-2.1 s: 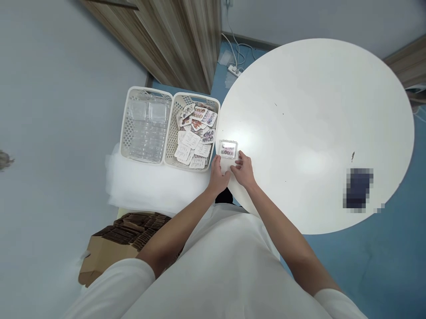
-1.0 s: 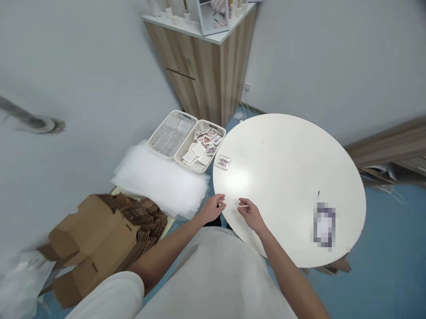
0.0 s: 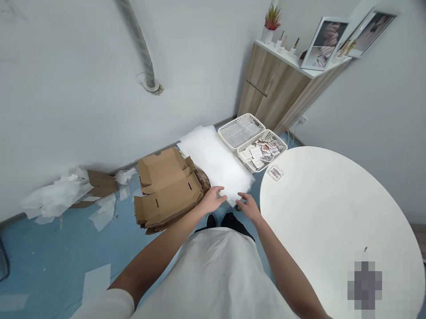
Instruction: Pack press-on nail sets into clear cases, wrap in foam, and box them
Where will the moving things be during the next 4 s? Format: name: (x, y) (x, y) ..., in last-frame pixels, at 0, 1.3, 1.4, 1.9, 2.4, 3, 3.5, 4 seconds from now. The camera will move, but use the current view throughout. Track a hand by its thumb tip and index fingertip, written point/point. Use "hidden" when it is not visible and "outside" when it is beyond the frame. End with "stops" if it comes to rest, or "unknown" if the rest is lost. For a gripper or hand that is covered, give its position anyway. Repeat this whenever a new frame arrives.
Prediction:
white foam sheet: (217, 163) (212, 158) (213, 158) (215, 160) (231, 176) (289, 225) (321, 235) (302, 225)
left hand: (226, 195)/(224, 187) (221, 165)/(221, 169) (220, 165)/(220, 169) (224, 168)/(225, 171) (233, 186)/(227, 179) (276, 221)/(272, 205) (320, 216)/(326, 201) (296, 219)/(296, 203)
right hand: (238, 199)/(238, 192) (225, 172)/(225, 163) (226, 168)/(227, 160) (225, 169)/(225, 164) (253, 187)/(248, 174) (314, 251)/(322, 238) (365, 257)/(375, 246) (323, 251)/(328, 240)

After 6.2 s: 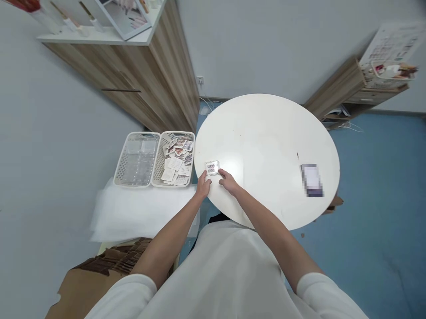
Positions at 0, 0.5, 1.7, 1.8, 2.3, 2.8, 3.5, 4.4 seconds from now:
clear case of press-on nails: (212, 168) (262, 182) (271, 197) (271, 197) (271, 197) (271, 197) (269, 197) hidden
white foam sheet: (225, 182) (225, 182) (225, 182) (225, 182) (264, 189) (265, 184) (263, 180) (262, 198)
left hand: (210, 180)/(208, 169) (251, 194)/(252, 181) (255, 207)/(255, 193) (256, 213)/(257, 201) (253, 222)/(257, 209) (249, 200)/(251, 203) (255, 199)/(262, 197) (263, 223)/(263, 212)
right hand: (220, 183)/(218, 169) (270, 203)/(265, 186) (277, 209)/(273, 198) (276, 217)/(272, 207) (276, 212)/(273, 215) (281, 205)/(278, 208) (275, 203)/(266, 199) (269, 222)/(268, 216)

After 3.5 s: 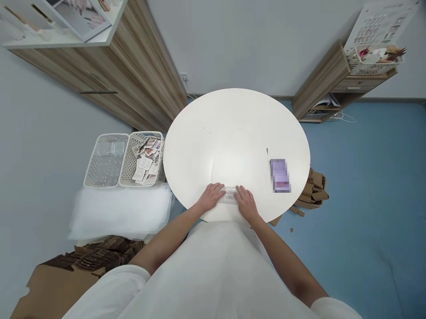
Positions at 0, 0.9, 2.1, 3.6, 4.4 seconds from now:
white foam sheet: (230, 177) (228, 191) (229, 186) (229, 184) (224, 193)
left hand: (219, 197)/(228, 194) (224, 220)/(227, 209) (210, 195)/(209, 187) (210, 192)/(208, 187) unknown
right hand: (240, 200)/(232, 197) (230, 220)/(231, 213) (245, 194)/(247, 185) (246, 196)/(249, 188) (229, 213)/(230, 202)

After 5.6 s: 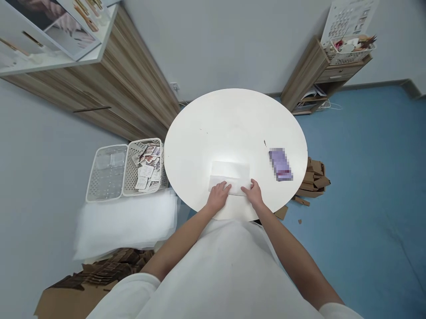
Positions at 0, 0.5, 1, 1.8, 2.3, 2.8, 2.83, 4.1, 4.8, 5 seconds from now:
white foam sheet: (230, 180) (236, 184) (242, 185) (237, 180) (234, 184) (232, 184) (232, 185) (236, 184) stops
left hand: (225, 195)/(231, 187) (231, 198)/(240, 191) (242, 199)/(249, 190) (247, 206)/(249, 193) (240, 208)/(237, 196) unknown
right hand: (243, 188)/(248, 181) (250, 192)/(253, 194) (258, 193)/(261, 193) (250, 186)/(246, 184) (247, 192)/(242, 180) (245, 194)/(242, 183) (245, 194)/(242, 183) (241, 191)/(238, 185) (245, 201)/(236, 186) (245, 202)/(236, 189)

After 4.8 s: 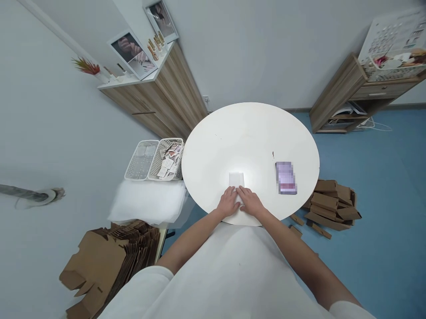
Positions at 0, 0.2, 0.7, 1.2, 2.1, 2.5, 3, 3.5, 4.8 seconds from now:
white foam sheet: (236, 188) (236, 189) (236, 196) (235, 188) (235, 187) (233, 187) (223, 182) (192, 164) (189, 157)
left hand: (239, 203)/(239, 191) (239, 208)/(239, 192) (231, 210)/(239, 199) (232, 190)/(228, 191) (230, 194)/(224, 191) (231, 196)/(224, 192) (221, 188)/(216, 183) (190, 173)/(187, 169) (209, 181)/(207, 173)
right hand: (242, 206)/(236, 190) (242, 206)/(235, 192) (240, 210)/(237, 201) (239, 187)/(240, 187) (238, 206)/(241, 187) (237, 205)/(241, 189) (223, 192)/(229, 182) (191, 173)/(198, 165) (213, 191)/(218, 185)

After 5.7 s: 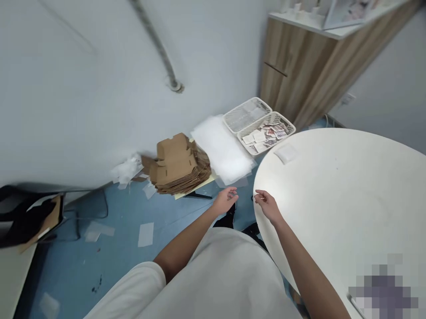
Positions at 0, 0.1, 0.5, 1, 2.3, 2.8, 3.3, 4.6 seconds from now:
flat brown cardboard box blank: (174, 159) (174, 159) (174, 159) (175, 161) (169, 157) (174, 162) (194, 167) (304, 221)
left hand: (238, 197)/(238, 190) (221, 191)/(222, 185) (177, 179)/(175, 173) (166, 184)/(165, 176) (158, 184)/(165, 183) (161, 193)/(164, 185) (167, 183)/(165, 173) (278, 201)/(281, 197)
right hand: (257, 197)/(255, 192) (249, 191)/(249, 186) (204, 172)/(208, 164) (194, 162)/(194, 158) (177, 171)/(191, 159) (190, 171)/(197, 159) (213, 184)/(222, 168) (315, 272)/(325, 263)

